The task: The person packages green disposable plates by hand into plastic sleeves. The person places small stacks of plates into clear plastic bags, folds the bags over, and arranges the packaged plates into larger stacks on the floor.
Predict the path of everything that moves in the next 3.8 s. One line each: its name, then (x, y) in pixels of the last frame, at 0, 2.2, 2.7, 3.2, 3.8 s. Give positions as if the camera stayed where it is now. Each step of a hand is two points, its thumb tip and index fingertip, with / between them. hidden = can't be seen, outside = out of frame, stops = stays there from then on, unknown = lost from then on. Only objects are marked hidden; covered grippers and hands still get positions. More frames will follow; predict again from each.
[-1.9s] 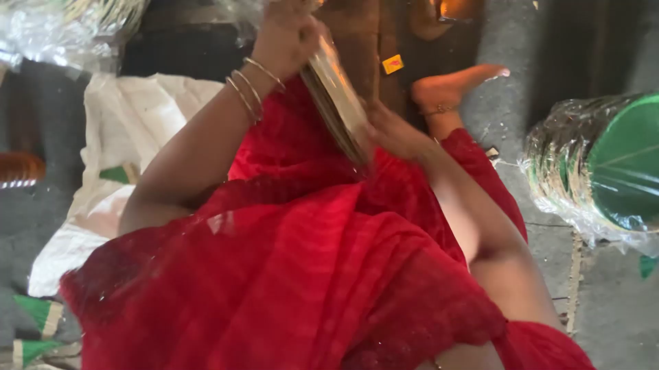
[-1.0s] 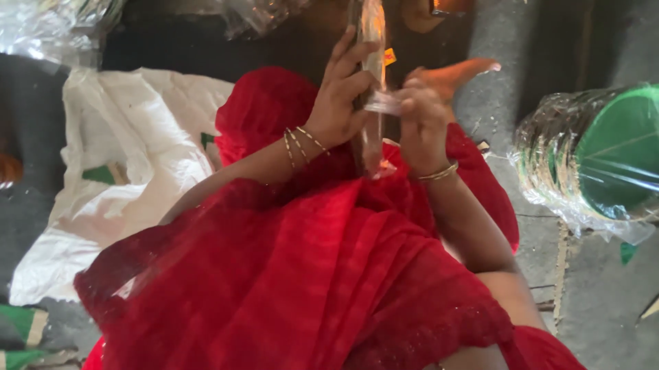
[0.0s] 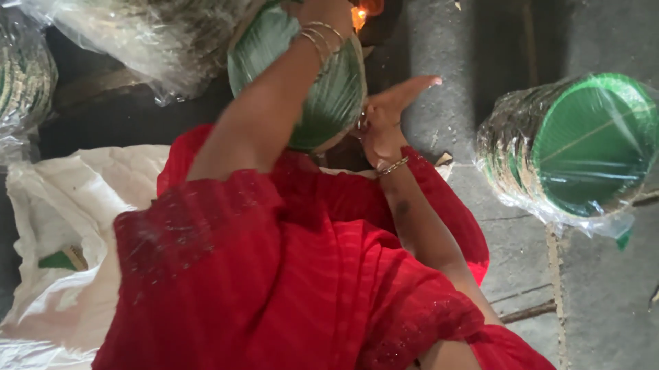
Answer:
plastic-wrapped pack of green plates: (299, 77) (539, 105) stops
plastic-wrapped pack of green plates: hidden hidden (335, 50) (271, 113) (264, 140)
right hand: (374, 106)/(364, 109) (465, 145)/(490, 119) (362, 97)/(416, 72) (355, 160)/(334, 155) (371, 196)/(378, 191)

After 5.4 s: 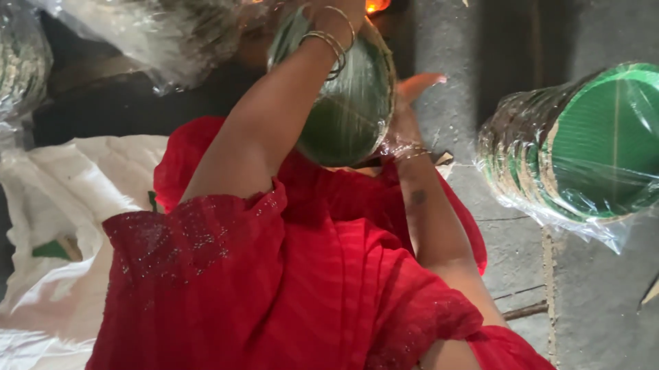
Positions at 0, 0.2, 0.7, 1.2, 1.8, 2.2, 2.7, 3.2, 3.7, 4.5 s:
plastic-wrapped pack of green plates: (335, 87) (333, 87) (284, 120) (278, 84) (295, 91) (289, 74) (307, 46) (304, 60) (288, 80) outside
right hand: (399, 83)/(375, 83) (399, 88)/(383, 90) (321, 136)/(313, 107) (356, 86)/(344, 63) (347, 90)/(329, 96) (372, 70)/(357, 77) (374, 79)/(361, 84) (388, 66)/(369, 61) (334, 129)/(330, 109) (623, 115)/(648, 88)

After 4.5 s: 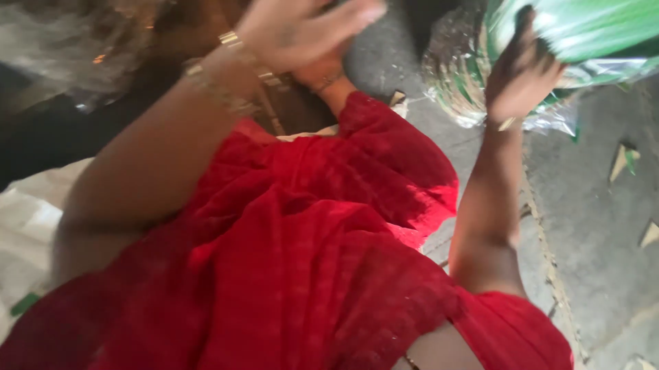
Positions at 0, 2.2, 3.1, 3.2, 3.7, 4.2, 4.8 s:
plastic-wrapped pack of green plates: (582, 31) (499, 51) stops
plastic-wrapped pack of green plates: hidden (225, 24) (195, 125) (179, 122) (255, 106) (243, 67) (233, 111)
left hand: (372, 10)/(372, 4) (24, 5)/(35, 18) (157, 129)/(163, 101) (182, 137)/(139, 99) (239, 72)/(229, 66) unknown
right hand: (522, 45)/(535, 13) (289, 83)/(298, 46) (204, 115)/(204, 101) (204, 118)/(213, 116) (258, 47)/(267, 66) (300, 54)/(281, 43) (234, 99)/(218, 69)

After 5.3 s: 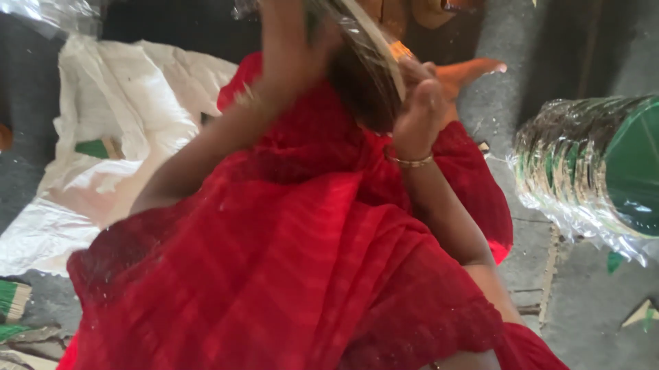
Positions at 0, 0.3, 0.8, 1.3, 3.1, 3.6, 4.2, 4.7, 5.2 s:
plastic-wrapped pack of green plates: (369, 62) (365, 73) (394, 78) (379, 60) outside outside stops
plastic-wrapped pack of green plates: hidden hidden hidden hidden hidden hidden (393, 56) (348, 87) (358, 107)
right hand: (427, 81)/(408, 61) (390, 91)/(369, 80) (464, 69)/(445, 64) (444, 95)/(422, 87) (614, 218)/(643, 207) (525, 144)/(571, 122) (439, 146)/(436, 147) (376, 137)/(391, 100) (405, 68)/(410, 71)

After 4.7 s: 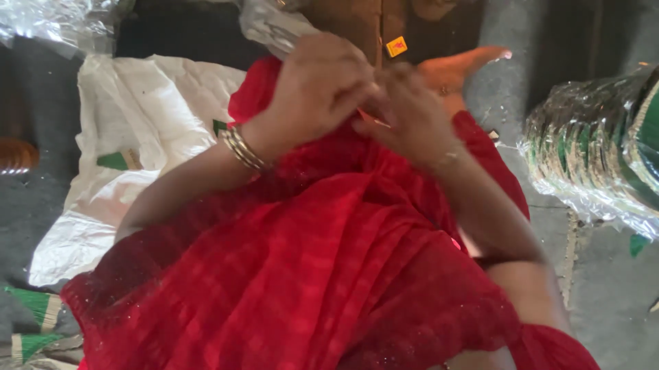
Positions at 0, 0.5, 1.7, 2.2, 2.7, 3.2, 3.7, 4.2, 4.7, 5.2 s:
plastic-wrapped pack of green plates: (335, 67) (350, 90) (340, 87) (348, 60) (341, 67) (355, 74) (374, 50) (389, 21) (368, 69) (578, 129)
left hand: (370, 90)/(365, 81) (367, 99)/(362, 84) (319, 22)/(310, 22) (356, 72)/(321, 1) (327, 61)/(331, 31) (375, 78)/(370, 62) (430, 24)/(421, 21) outside (391, 57)/(392, 41) (528, 40)/(540, 5)
right hand: (365, 116)/(377, 79) (392, 51)/(397, 54) (358, 113)/(353, 90) (433, 58)/(405, 36) (388, 63)/(403, 70) (399, 48)/(412, 65) (429, 62)/(412, 55) (437, 83)/(425, 66) (380, 121)/(375, 81) (493, 169)/(494, 153)

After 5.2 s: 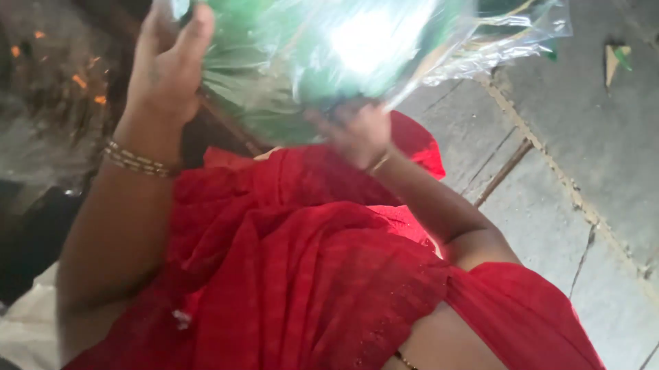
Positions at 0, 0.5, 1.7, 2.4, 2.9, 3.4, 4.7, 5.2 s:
plastic-wrapped pack of green plates: (329, 51) (498, 22) (309, 52) stops
plastic-wrapped pack of green plates: hidden hidden hidden hidden (105, 155) (117, 181) (176, 124) (171, 129)
left hand: (212, 30)/outside (259, 109)/(263, 86) unknown
right hand: (323, 123)/(306, 114) (435, 21)/(441, 14) (470, 52)/(489, 33) (239, 155)/(223, 99) (245, 165)/(231, 163) (277, 180)/(263, 168) (177, 99)/(186, 94) (228, 100)/(213, 99)

